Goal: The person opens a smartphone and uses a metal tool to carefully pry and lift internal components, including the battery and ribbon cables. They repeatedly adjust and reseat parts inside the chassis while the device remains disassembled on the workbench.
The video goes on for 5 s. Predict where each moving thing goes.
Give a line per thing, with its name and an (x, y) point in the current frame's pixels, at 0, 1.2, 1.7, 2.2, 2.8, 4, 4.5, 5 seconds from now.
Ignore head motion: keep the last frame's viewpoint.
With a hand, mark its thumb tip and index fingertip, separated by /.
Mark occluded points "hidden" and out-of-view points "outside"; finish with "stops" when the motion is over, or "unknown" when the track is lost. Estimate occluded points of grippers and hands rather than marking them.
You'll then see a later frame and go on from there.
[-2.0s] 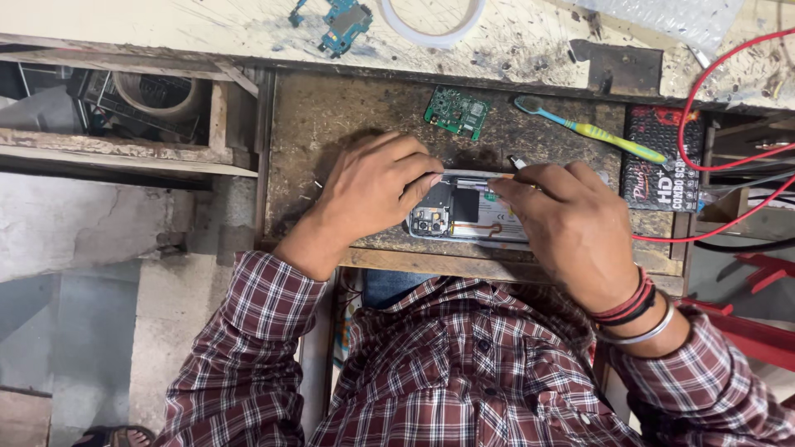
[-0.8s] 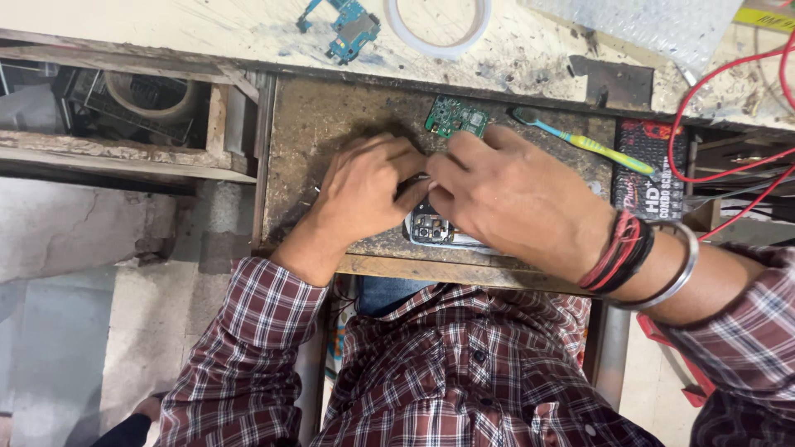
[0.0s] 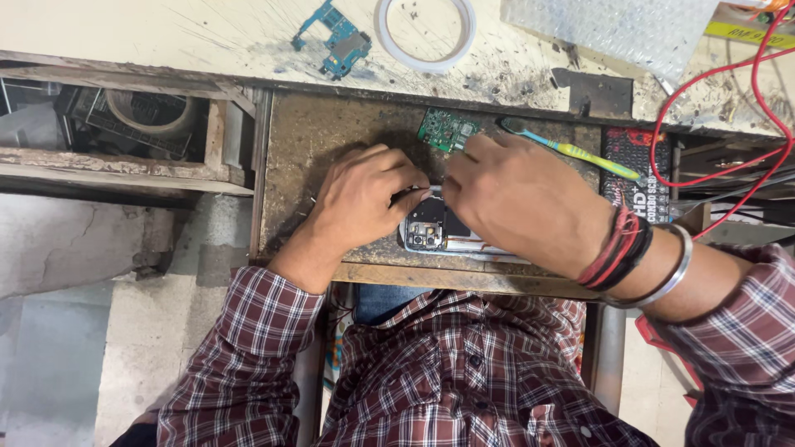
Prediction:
small metal screwdriver: (439, 187) (432, 197) (451, 193) (478, 193) (512, 225) (518, 225) (517, 221) (471, 219)
left hand: (425, 196)/(418, 188) (429, 209)/(423, 194) (432, 212)/(427, 190) (435, 200)/(431, 192) (441, 197)/(441, 193) outside (435, 241)/(444, 168) (412, 269)/(432, 175)
right hand: (470, 205)/(474, 198) (471, 202)/(468, 193) (494, 209)/(467, 196) (511, 203)/(493, 184) (521, 240)/(513, 217) (529, 240)/(524, 219) (530, 233)/(531, 215) (504, 232)/(490, 214)

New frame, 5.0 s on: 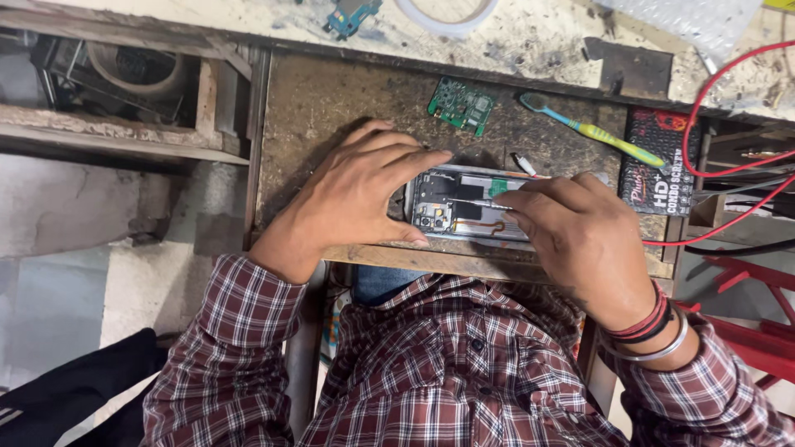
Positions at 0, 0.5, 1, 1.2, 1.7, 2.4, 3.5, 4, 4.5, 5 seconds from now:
small metal screwdriver: (484, 204) (455, 169) hidden hidden hidden hidden hidden (460, 183) (524, 207) (534, 216)
left hand: (416, 253)/(444, 153) (410, 250)/(434, 150) (406, 252)/(426, 152) (410, 248)/(417, 145) (407, 252)/(417, 161) (407, 246)/(417, 167) (412, 254)/(422, 170) (428, 190)/(420, 173) (423, 178)/(425, 171) (436, 172)/(434, 163)
right hand: (520, 219)/(506, 199) (483, 183)/(470, 169) (459, 188)/(445, 175) (451, 172)/(456, 160) (457, 179)/(459, 165) (448, 167)/(447, 152) (460, 187)/(450, 175) (509, 191)/(475, 179) (538, 222)/(532, 205) (538, 229)/(536, 209)

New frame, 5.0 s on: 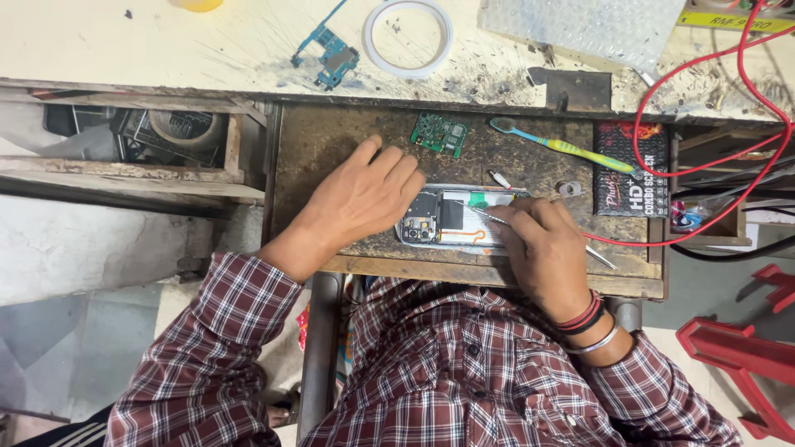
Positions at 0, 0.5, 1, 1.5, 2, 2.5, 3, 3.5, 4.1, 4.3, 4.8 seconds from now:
small metal screwdriver: (494, 217) (488, 214) (494, 215) (451, 209) (413, 205) (407, 205) hidden hidden hidden hidden (393, 197)
right hand: (501, 229)/(494, 210) (505, 231)/(498, 210) (507, 231)/(500, 210) (481, 222)/(464, 205) (446, 215)/(422, 202) (440, 216)/(415, 203) (401, 214)/(406, 207) (408, 223)/(414, 208) (415, 220)/(421, 205) (413, 214)/(415, 201) (432, 208)/(411, 198)

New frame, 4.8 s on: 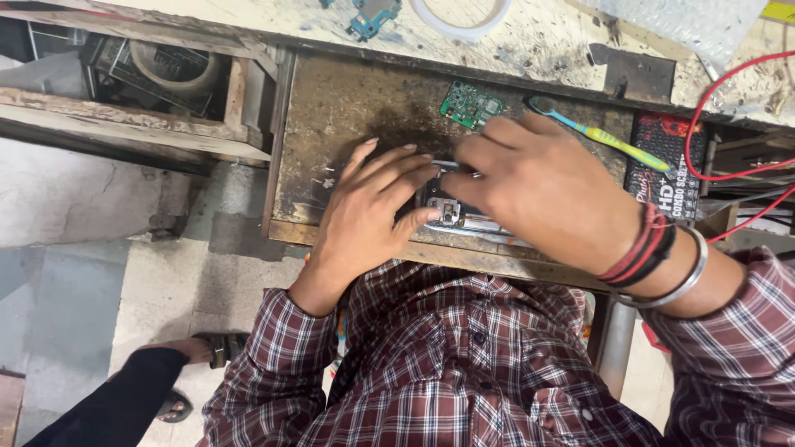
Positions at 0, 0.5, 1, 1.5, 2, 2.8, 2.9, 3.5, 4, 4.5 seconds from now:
small metal screwdriver: (441, 178) (501, 190) (527, 209) (529, 207) (532, 208) (536, 207) (530, 205) (459, 210) hidden hidden
left hand: (441, 216)/(431, 168) (422, 194)/(425, 190) (434, 192)/(435, 184) (453, 148)/(455, 136) outside (449, 101)/(454, 72) (449, 179)/(449, 127) (438, 239)/(435, 154) (440, 241)/(431, 153) (440, 242)/(438, 152)
right hand: (486, 195)/(462, 181) (527, 206)/(521, 189) (540, 222)/(537, 206) (545, 225)/(542, 208) (550, 225)/(544, 206) (549, 223)/(547, 206) (550, 222)/(547, 206) (498, 230)/(473, 209) (459, 242)/(440, 219) (438, 224)/(441, 186)

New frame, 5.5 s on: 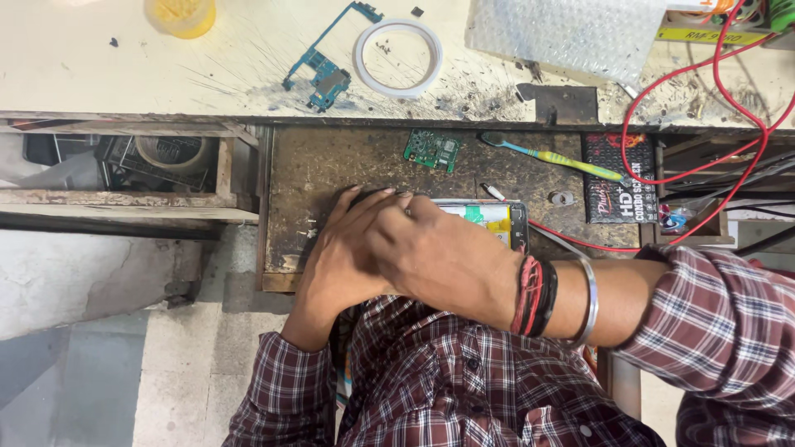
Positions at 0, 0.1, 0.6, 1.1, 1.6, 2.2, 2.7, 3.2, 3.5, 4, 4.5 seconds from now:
small metal screwdriver: hidden hidden hidden hidden (459, 226) (486, 233) (491, 234) (491, 234) (493, 234) (492, 234) (447, 255)
left hand: (417, 267)/(403, 203) (416, 264)/(404, 206) (414, 257)/(399, 204) (410, 270)/(392, 205) (389, 249)/(392, 243) (408, 249)/(405, 236) (411, 245)/(408, 233) (402, 64)/(395, 68) (388, 15)/(392, 11) (396, 88)/(403, 83) (421, 270)/(400, 196)
right hand: (412, 269)/(420, 257) (409, 266)/(419, 255) (409, 268)/(423, 254) (435, 251)/(416, 239) (496, 235)/(477, 223) (505, 246)/(497, 229) (505, 248)/(498, 229) (506, 248)/(498, 229) (509, 246)/(500, 228) (510, 245)/(502, 229) (485, 269)/(457, 250)

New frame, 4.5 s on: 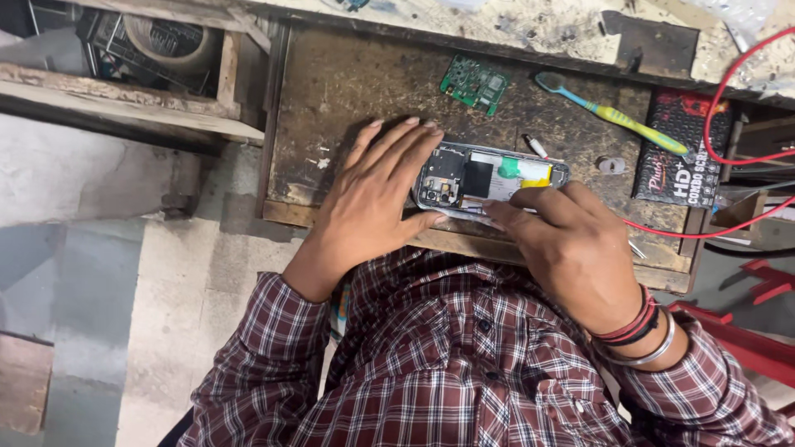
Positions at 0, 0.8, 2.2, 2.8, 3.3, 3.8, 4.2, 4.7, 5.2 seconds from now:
small metal screwdriver: (481, 211) hidden hidden hidden hidden hidden hidden (463, 195) (518, 201)
left hand: (444, 223)/(434, 133) (437, 221)/(427, 135) (441, 218)/(438, 135) (443, 217)/(436, 135) (436, 215)/(439, 137) (434, 211)/(437, 139) (439, 215)/(440, 146) (432, 211)/(431, 191) (428, 205)/(431, 202)
right hand: (521, 234)/(495, 207) (458, 238)/(452, 222) (452, 249)/(463, 232) (452, 242)/(454, 223) (453, 250)/(464, 234) (455, 239)/(463, 223) (463, 233)/(465, 218) (522, 213)/(481, 194) (540, 212)/(534, 197)

